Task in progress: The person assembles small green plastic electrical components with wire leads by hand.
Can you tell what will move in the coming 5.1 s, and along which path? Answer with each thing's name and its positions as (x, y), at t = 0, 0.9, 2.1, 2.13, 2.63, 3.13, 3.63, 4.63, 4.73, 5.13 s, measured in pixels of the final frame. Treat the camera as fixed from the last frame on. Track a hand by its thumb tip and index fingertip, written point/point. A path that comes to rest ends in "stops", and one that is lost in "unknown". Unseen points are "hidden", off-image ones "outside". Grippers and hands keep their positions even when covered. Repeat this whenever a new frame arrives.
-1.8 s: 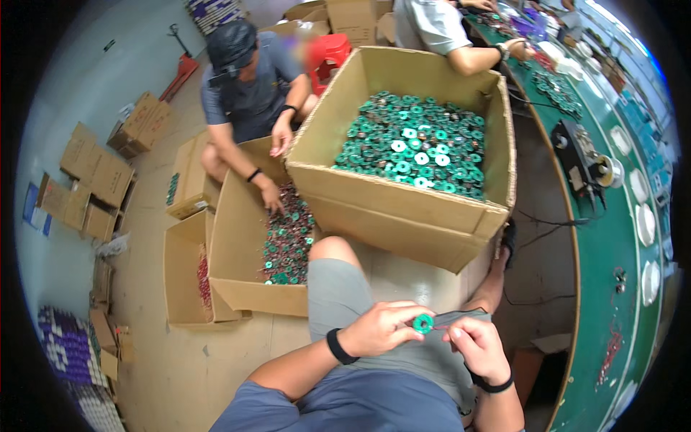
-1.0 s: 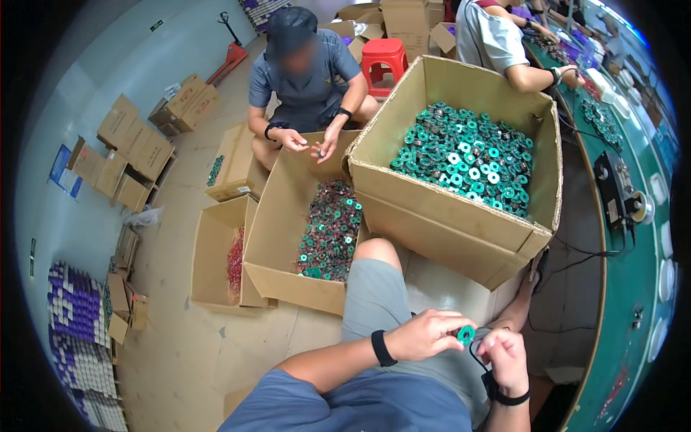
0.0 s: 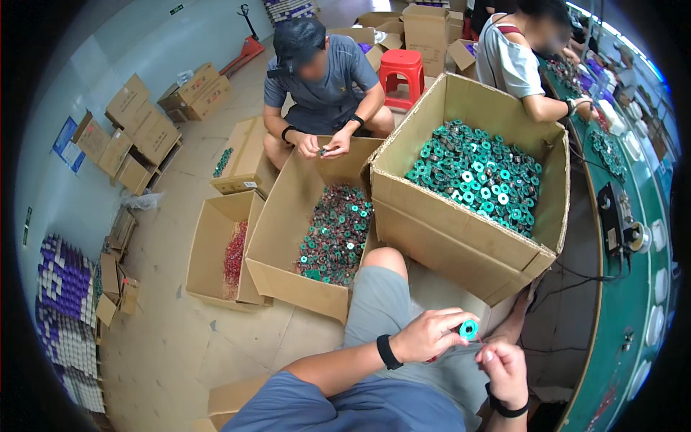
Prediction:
green ring-topped component: (469, 329) (406, 320) (575, 383) (577, 379) (573, 298) (541, 295) (547, 290) (551, 294) (549, 296) (546, 300)
red wire lead with white connector: hidden hidden (583, 380) (585, 376) (586, 303) (556, 293) (564, 289) (566, 295) (566, 296) (563, 300)
left hand: (462, 341)/(475, 320) (397, 329)/(417, 305) (569, 396)/(584, 370) (571, 391)/(586, 365) (571, 309)/(578, 290) (543, 306)/(548, 286) (549, 303)/(552, 282) (552, 305)/(556, 285) (550, 308)/(554, 288) (548, 308)/(551, 289)
right hand: (486, 350)/(479, 361) (434, 344)/(427, 363) (591, 380)/(583, 385) (593, 376)/(585, 381) (591, 309)/(585, 313) (562, 302)/(557, 306) (568, 296)/(566, 301) (572, 301)/(569, 304) (570, 304)/(567, 309) (566, 307)/(562, 309)

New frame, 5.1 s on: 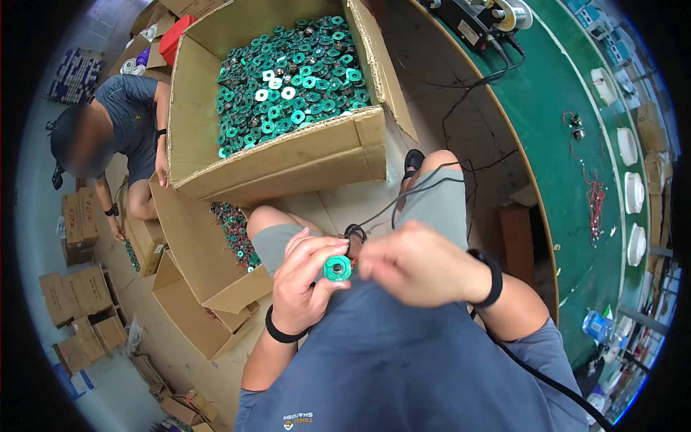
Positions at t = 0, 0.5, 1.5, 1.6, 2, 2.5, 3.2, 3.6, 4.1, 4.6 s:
green ring-topped component: (337, 269) (339, 265) (333, 269) (333, 272) (331, 270) (332, 271) (324, 274) (325, 276) (322, 275) (314, 272)
red wire lead with white connector: (359, 263) (363, 268) (354, 262) hidden hidden hidden hidden hidden (334, 266) hidden
left hand: (349, 275)/(339, 246) (358, 278)/(342, 246) (353, 284)/(339, 252) (353, 285)/(338, 252) (344, 279)/(333, 250) (347, 284)/(336, 253) (339, 288)/(330, 259) (339, 289)/(331, 261) (335, 291)/(327, 263) (329, 285)/(317, 260)
right hand: (376, 262)/(373, 268) (385, 273)/(390, 278) (370, 276)/(374, 274) (366, 284)/(374, 282) (368, 274)/(373, 272) (364, 276)/(370, 275) (363, 283)/(359, 285) (361, 288)/(354, 290) (351, 281)/(352, 281) (345, 282)/(340, 281)

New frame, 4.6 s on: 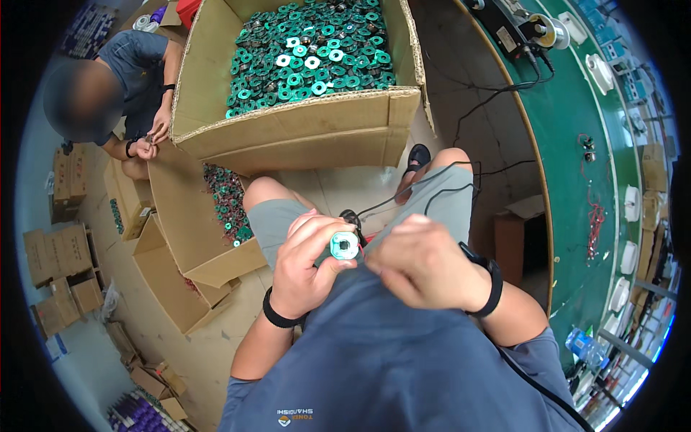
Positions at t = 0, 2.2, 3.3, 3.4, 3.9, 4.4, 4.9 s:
green ring-topped component: (344, 245) (344, 238) (344, 238) (343, 237) (343, 240) (347, 241) (366, 237)
red wire lead with white connector: hidden (362, 238) (376, 236) (376, 234) (386, 241) (397, 241) (402, 239)
left hand: (359, 263)/(350, 231) (356, 255)/(349, 221) (356, 254)/(349, 222) (356, 254)/(349, 222) (356, 256)/(350, 223) (358, 257)/(354, 223) (376, 252)/(374, 219)
right hand: (385, 260)/(380, 258) (365, 241)/(371, 242) (380, 225)/(379, 222) (381, 225)/(378, 222) (387, 228)/(383, 229) (409, 203)/(413, 229) (414, 203)/(411, 232)

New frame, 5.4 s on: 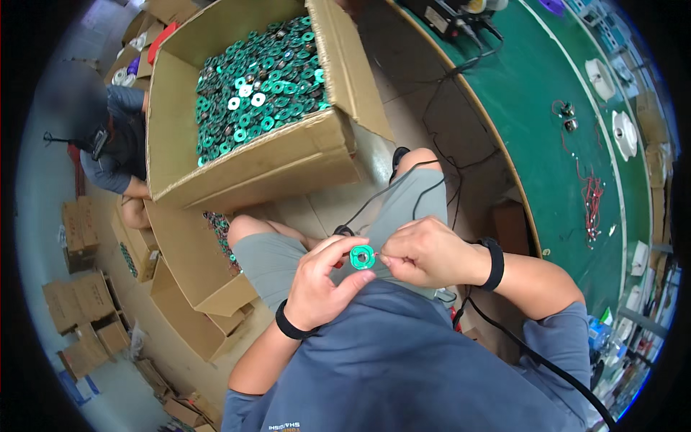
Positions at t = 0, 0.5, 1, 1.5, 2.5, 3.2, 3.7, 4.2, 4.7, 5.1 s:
green ring-topped component: (362, 257) (438, 234) (443, 231) (436, 230) (422, 250) (423, 255) (422, 260) stops
red wire lead with white connector: (378, 256) (465, 231) (466, 222) (458, 230) hidden hidden hidden (446, 252) hidden hidden
left hand: (373, 277)/(366, 247) (446, 250)/(443, 220) (446, 245)/(449, 216) (442, 244)/(441, 216) (434, 257)/(428, 232) (432, 262)/(427, 237) (432, 268)/(425, 243) stops
right hand: (388, 262)/(395, 263) (475, 239)/(474, 249) (475, 229)/(468, 240) (470, 239)/(466, 251) (458, 257)/(452, 265) (460, 261)/(458, 264) (458, 260)/(460, 263) (458, 265)/(458, 268) stops

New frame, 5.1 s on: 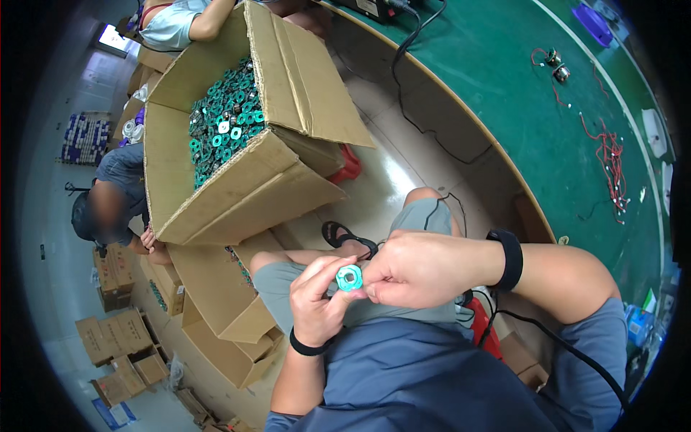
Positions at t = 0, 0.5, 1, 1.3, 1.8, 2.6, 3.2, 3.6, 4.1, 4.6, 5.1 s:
green ring-topped component: (349, 278) (352, 279) (358, 281) (362, 282) (360, 284) (356, 279) (327, 277) (158, 296) (92, 149) hidden hidden
red wire lead with white connector: hidden hidden hidden (378, 274) hidden hidden (360, 258) hidden hidden hidden hidden
left hand: (369, 285)/(354, 257) (371, 289)/(356, 261) (375, 290)/(360, 263) (376, 293)/(363, 266) (374, 293)/(364, 264) (370, 288)/(360, 261) (344, 288)/(328, 254) (175, 309)/(155, 266) (92, 154)/(95, 145) (166, 108)/(162, 112) (187, 111)/(180, 115)
right hand: (382, 287)/(393, 289) (387, 268)/(394, 271) (390, 281)/(397, 284) (397, 272)/(401, 271) (390, 296)/(397, 296) (392, 274)/(400, 273) (380, 262)/(390, 266) (355, 280)/(374, 277) (330, 238)/(350, 238) (318, 149)/(333, 153) (325, 134)/(342, 137)

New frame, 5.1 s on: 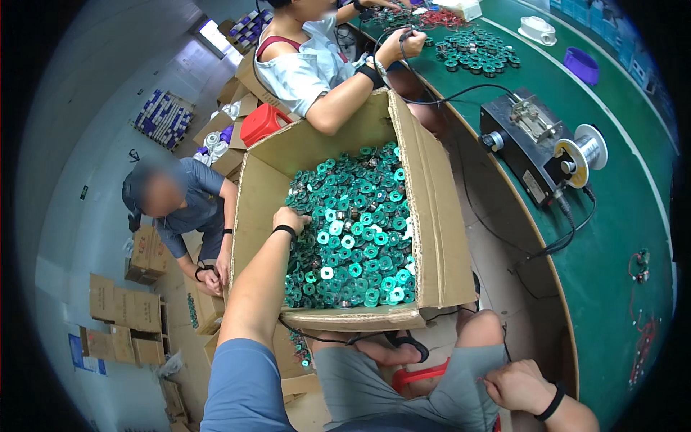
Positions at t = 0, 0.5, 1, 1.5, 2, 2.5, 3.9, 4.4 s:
green ring-topped component with red wire: (641, 274) (641, 274) (641, 274) (641, 274) (641, 274) (551, 367) (450, 397) (438, 392)
left hand: (311, 220)/(300, 218) (289, 200)/(281, 189) unknown
right hand: (487, 386)/(495, 387) (509, 407)/(513, 405) unknown

